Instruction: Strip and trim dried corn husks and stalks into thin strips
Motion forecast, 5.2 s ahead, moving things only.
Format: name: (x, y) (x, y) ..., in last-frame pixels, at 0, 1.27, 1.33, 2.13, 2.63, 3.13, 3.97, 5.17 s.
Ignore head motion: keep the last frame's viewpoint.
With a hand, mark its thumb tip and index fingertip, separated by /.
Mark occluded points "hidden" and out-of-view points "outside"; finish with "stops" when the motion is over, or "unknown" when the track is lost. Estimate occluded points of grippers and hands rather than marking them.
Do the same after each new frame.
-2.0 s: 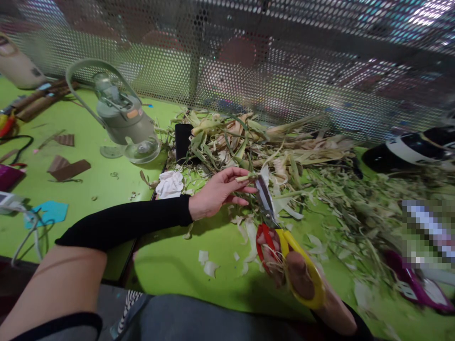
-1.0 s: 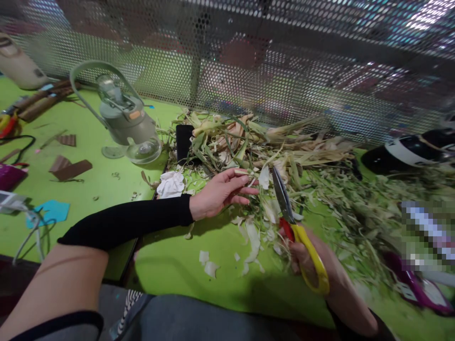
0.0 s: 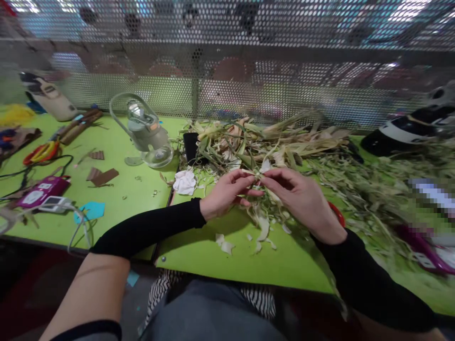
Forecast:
red and yellow handled scissors: (336, 213) (336, 213) (336, 213) (336, 213) (336, 213) (336, 213) hidden (312, 200)
small corn husk piece with thin strands: (257, 176) (249, 169) (250, 168) (244, 171) (249, 168) (251, 167) (261, 175) (253, 172)
left hand: (255, 178)/(254, 178) (236, 160)/(244, 167) (240, 163)/(245, 168) (246, 171)/(246, 183) (248, 170)/(247, 167) (248, 172)/(248, 173) (259, 178)/(258, 182) (259, 175)/(255, 175)
right hand: (259, 176)/(258, 178) (253, 165)/(252, 166) (253, 166)/(252, 166) (241, 171)/(243, 182) (242, 170)/(240, 179) (254, 163)/(255, 166) (265, 177)/(262, 182) (318, 208)/(327, 209)

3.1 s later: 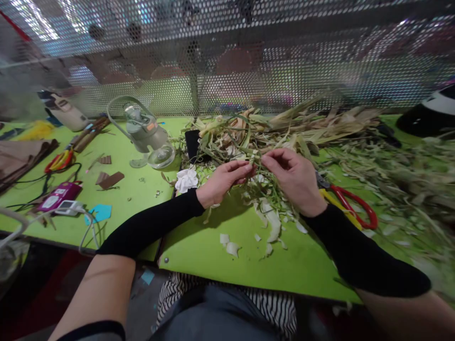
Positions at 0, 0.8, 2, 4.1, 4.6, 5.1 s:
red and yellow handled scissors: (335, 196) hidden (334, 193) hidden (304, 245) (319, 223)
small corn husk piece with thin strands: (255, 161) (266, 169) (256, 165) (249, 159) (252, 160) (249, 155)
left hand: (253, 166)/(253, 168) (264, 171)/(263, 176) (264, 169)/(259, 168) (261, 163)/(258, 162) (258, 160)/(257, 160) (252, 158)/(253, 158)
right hand: (258, 155)/(260, 159) (270, 170)/(268, 176) (341, 203)/(354, 204) unknown

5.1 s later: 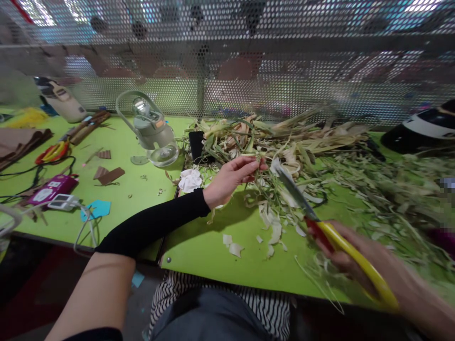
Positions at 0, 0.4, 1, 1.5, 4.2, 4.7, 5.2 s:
red and yellow handled scissors: (318, 227) (333, 206) (339, 200) (329, 200) (380, 237) stops
small corn husk piece with thin strands: (256, 159) (245, 149) (268, 117) (268, 96) hidden hidden hidden
left hand: (259, 162)/(260, 162) (246, 148)/(250, 149) (268, 120)/(264, 121) (267, 104)/(263, 104) unknown
right hand: (308, 239)/(313, 238) (332, 207)/(344, 212) (310, 192)/(322, 198) (306, 197)/(321, 203) (299, 179)/(301, 183) (295, 176)/(297, 179) (305, 175)/(303, 177)

